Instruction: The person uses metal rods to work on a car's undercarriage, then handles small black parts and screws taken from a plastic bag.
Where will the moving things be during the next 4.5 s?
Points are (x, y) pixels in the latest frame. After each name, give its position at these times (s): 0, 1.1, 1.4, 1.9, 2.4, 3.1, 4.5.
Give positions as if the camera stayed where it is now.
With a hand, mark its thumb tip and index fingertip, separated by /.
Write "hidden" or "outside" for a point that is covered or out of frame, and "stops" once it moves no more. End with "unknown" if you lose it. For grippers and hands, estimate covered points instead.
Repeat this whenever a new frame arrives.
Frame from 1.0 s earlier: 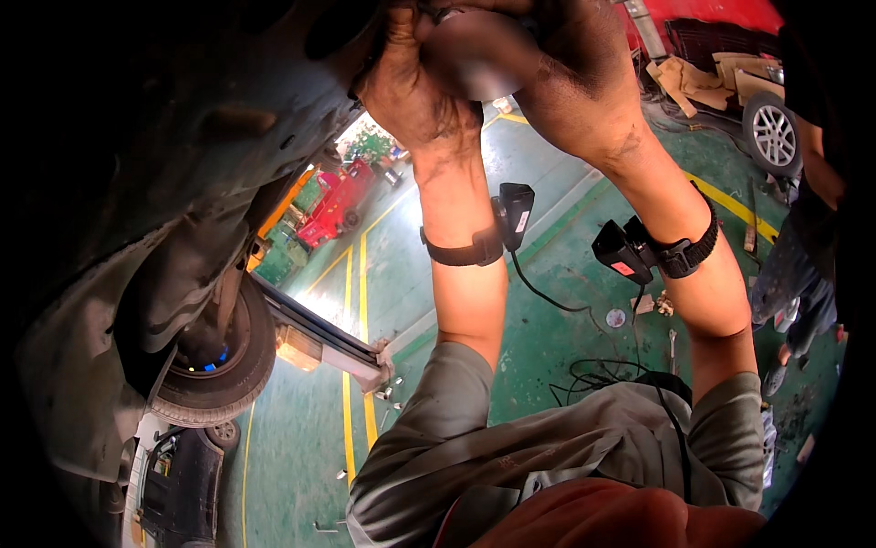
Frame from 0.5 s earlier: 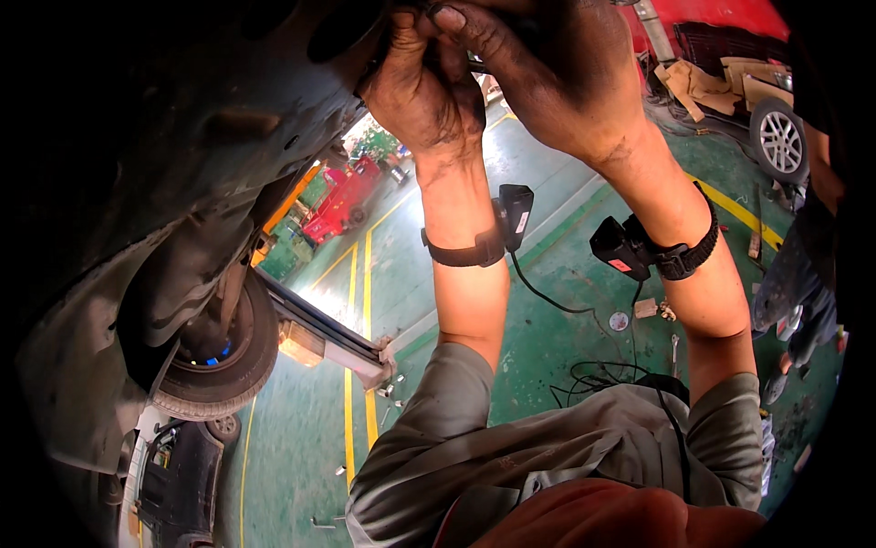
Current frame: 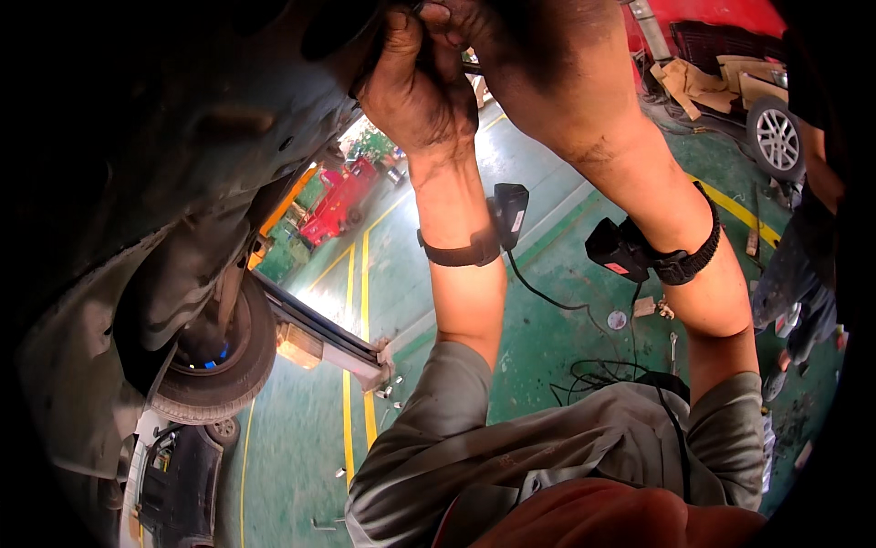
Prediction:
metal socket wrench: (438, 64) (398, 65) (393, 67) (420, 63) (467, 56) (429, 89) (643, 486)
left hand: (383, 17)/(440, 29) (391, 6)/outside (399, 4)/outside (397, 17)/outside (375, 15)/outside (312, 63)/(348, 34) (651, 484)/(658, 469)
right hand: (453, 5)/outside outside outside outside (626, 65)/(629, 94) (654, 206)/(646, 234) (653, 454)/(637, 459)

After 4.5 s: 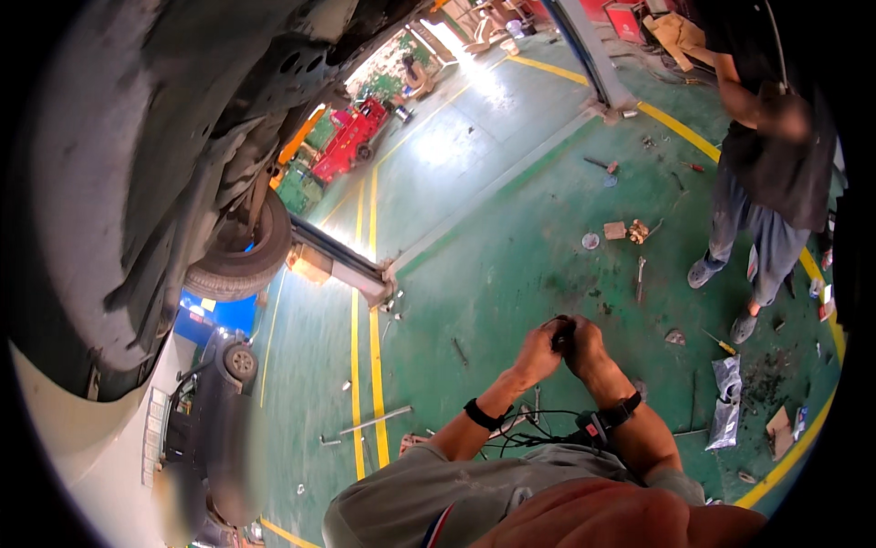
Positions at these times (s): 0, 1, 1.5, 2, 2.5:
metal socket wrench: (558, 338) (622, 358) (610, 391) (594, 416) (542, 390)
small dark screw: hidden hidden hidden (612, 405) (558, 374)
left hand: (567, 339)/(571, 325) (627, 358)/(626, 346) (629, 383)/(620, 377) (614, 405)/(606, 399) (560, 382)/(553, 373)
right hand: (571, 316)/(557, 318) (628, 349)/(613, 345) (625, 372)/(612, 368) (613, 385)/(607, 401) (563, 366)/(551, 373)

